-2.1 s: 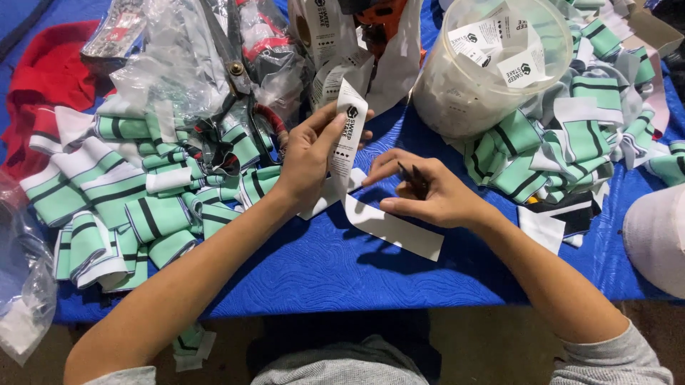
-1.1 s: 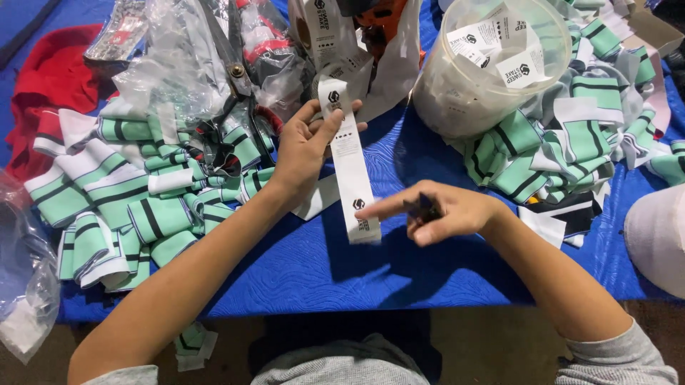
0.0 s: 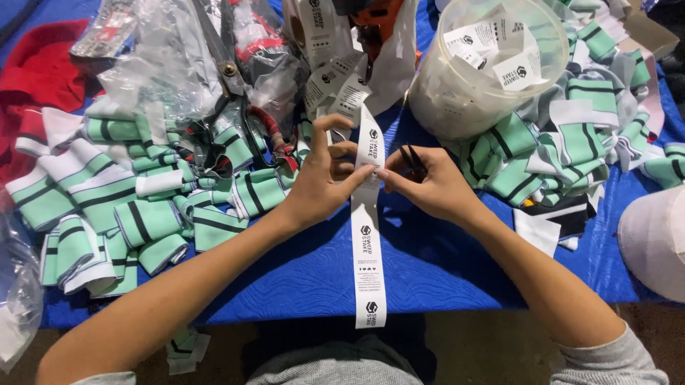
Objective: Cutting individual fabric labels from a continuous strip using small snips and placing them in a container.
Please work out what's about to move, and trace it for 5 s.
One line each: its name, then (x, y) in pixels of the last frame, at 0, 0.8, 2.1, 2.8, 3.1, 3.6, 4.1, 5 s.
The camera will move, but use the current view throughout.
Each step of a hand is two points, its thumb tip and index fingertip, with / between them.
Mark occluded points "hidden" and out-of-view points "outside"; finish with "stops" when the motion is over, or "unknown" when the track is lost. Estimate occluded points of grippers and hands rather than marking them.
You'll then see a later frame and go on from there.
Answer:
small black snips: (413, 164) (393, 186) (393, 191) (391, 193) (391, 193) hidden hidden hidden
continuous white printed label strip: (369, 155) (367, 171) (376, 178) (378, 179) stops
left hand: (373, 169)/(353, 126) (363, 194)/(379, 158) (366, 205)/(387, 169) stops
right hand: (378, 176)/(380, 177) (400, 192)/(380, 185) (391, 195)/(374, 200) (390, 195)/(367, 191) (390, 197)/(367, 192) (388, 197)/(368, 197) (388, 195)/(372, 202) (386, 198)/(367, 196)

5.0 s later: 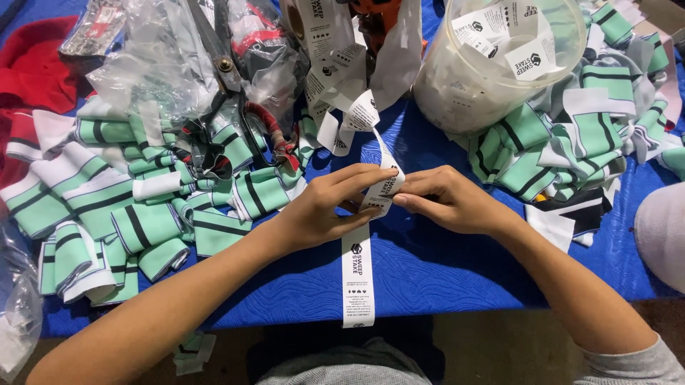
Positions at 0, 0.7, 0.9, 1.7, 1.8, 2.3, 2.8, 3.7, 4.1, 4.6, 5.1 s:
continuous white printed label strip: (387, 181) (388, 181) (389, 181) (389, 181) (389, 182) (390, 182) (390, 182) (390, 181) (390, 180) (390, 179) (366, 149)
left hand: (376, 209)/(398, 170) (377, 210)/(399, 172) (377, 211)/(399, 172) (379, 212)/(399, 173) (378, 212)/(400, 173) (379, 212)/(399, 173) (379, 212)/(401, 173) (380, 212)/(402, 173) (380, 211)/(400, 171) (379, 210)/(401, 169) (368, 182)/(365, 127)
right hand: (393, 198)/(373, 195) (388, 195)/(406, 219) (387, 196)/(408, 219) (387, 196)/(412, 220) (387, 196)/(410, 219) (387, 198)/(404, 222) (387, 199)/(402, 221) (382, 198)/(400, 221) (385, 197)/(396, 220) (383, 196)/(399, 219) (398, 183)/(389, 177)

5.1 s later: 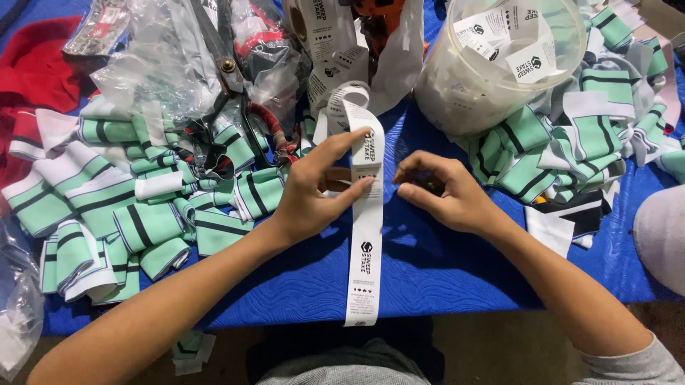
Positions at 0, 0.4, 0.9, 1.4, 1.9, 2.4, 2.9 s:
small black snips: (428, 185) (426, 194) (444, 163) (450, 160) (445, 189) (421, 204) (425, 196)
continuous white printed label strip: (367, 150) (358, 129) (352, 124) (358, 128) (364, 122) (374, 122) (374, 122)
short white printed label length: hidden (381, 251) (380, 197) (376, 186) (361, 196) (360, 198) (353, 192)
left hand: (369, 183)/(367, 128) (364, 170)/(357, 118) (352, 155)/(355, 125) (350, 159)/(366, 145) (362, 180)/(372, 177) (367, 175)/(379, 168) (358, 166)/(370, 153)
right hand: (399, 184)/(390, 178) (394, 198)/(375, 192) (423, 160)/(405, 154) (430, 156)/(411, 148) (412, 184)/(393, 170) (391, 203)/(372, 191) (398, 194)/(380, 184)

